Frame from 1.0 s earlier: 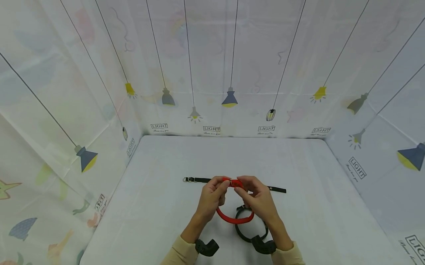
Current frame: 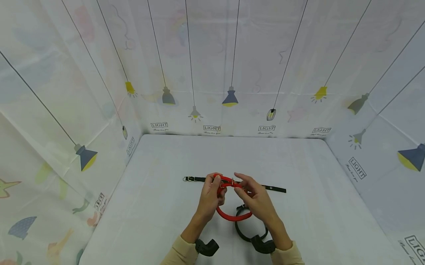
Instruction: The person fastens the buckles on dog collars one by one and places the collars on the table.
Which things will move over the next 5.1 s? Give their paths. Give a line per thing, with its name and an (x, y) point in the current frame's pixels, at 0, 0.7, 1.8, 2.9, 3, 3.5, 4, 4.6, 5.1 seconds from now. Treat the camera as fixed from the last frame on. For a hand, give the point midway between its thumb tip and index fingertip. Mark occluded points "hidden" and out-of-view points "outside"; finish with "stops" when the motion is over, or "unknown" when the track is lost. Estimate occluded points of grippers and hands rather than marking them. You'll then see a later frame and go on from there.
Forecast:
left hand: (226, 176) (223, 175) (239, 186) (241, 188) (240, 188) (241, 188) (234, 184) (230, 185) (236, 183)
right hand: (239, 182) (238, 186) (243, 177) (246, 177) (246, 176) (245, 178) (242, 183) (238, 185) (241, 181)

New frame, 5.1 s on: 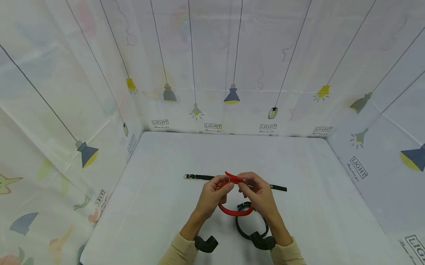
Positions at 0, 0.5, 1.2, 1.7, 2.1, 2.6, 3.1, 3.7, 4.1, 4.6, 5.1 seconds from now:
red dog collar: (236, 213) (235, 217) (234, 219) (233, 220) (233, 219) (232, 217) (227, 220) (219, 229) stops
left hand: (237, 181) (238, 183) (238, 185) (238, 186) (236, 183) (233, 182) (223, 188) (214, 203) (214, 206) (198, 181) (197, 175)
right hand: (243, 180) (241, 180) (243, 182) (244, 185) (242, 185) (239, 185) (235, 189) (229, 201) (229, 202) (259, 182) (280, 186)

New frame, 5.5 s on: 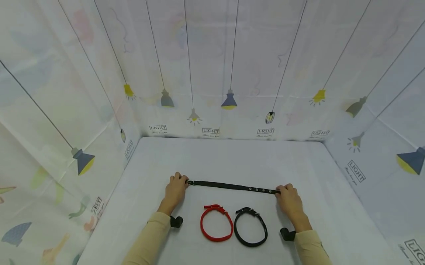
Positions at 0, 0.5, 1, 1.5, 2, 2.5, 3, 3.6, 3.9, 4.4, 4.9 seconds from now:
dark green dog collar: (232, 186) (233, 188) (233, 184) (236, 185) (235, 209) (235, 217) (238, 224) (239, 227) (238, 229) (237, 230) (236, 232)
left hand: (194, 181) (193, 186) (191, 181) (184, 176) (190, 175) (198, 175) (208, 177) (221, 179) (225, 181) (230, 185) (234, 195)
right hand: (280, 191) (285, 195) (289, 190) (296, 185) (286, 178) (271, 178) (257, 180) (246, 186) (243, 188) (239, 191) (237, 191)

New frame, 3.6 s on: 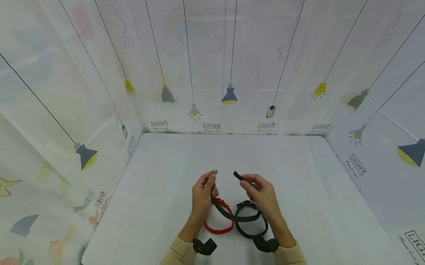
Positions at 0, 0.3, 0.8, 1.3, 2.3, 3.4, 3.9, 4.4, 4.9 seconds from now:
left hand: (221, 173) (226, 176) (231, 179) (234, 188) (222, 175) (235, 186) stops
right hand: (246, 180) (243, 182) (239, 184) (237, 184) (236, 185) (238, 184) stops

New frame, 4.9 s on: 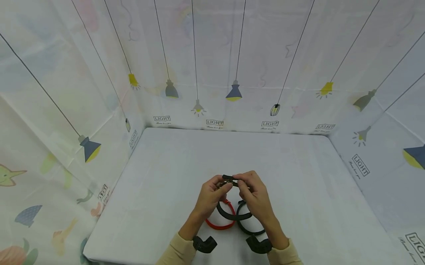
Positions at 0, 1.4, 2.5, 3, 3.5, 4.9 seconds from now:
left hand: (236, 182) (239, 183) (225, 172) (225, 172) (234, 180) (239, 182)

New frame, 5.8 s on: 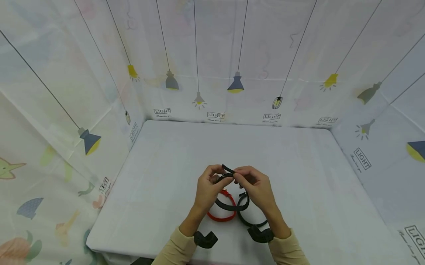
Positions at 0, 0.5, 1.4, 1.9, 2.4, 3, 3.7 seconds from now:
dark green dog collar: (233, 208) (233, 209) (233, 209) (234, 209) (234, 209) (233, 204) (197, 192)
left hand: (234, 173) (237, 177) (238, 178) (239, 178) (237, 175) (231, 170) (195, 164)
right hand: (240, 175) (239, 174) (242, 177) (242, 177) (241, 179) (237, 169) (213, 165)

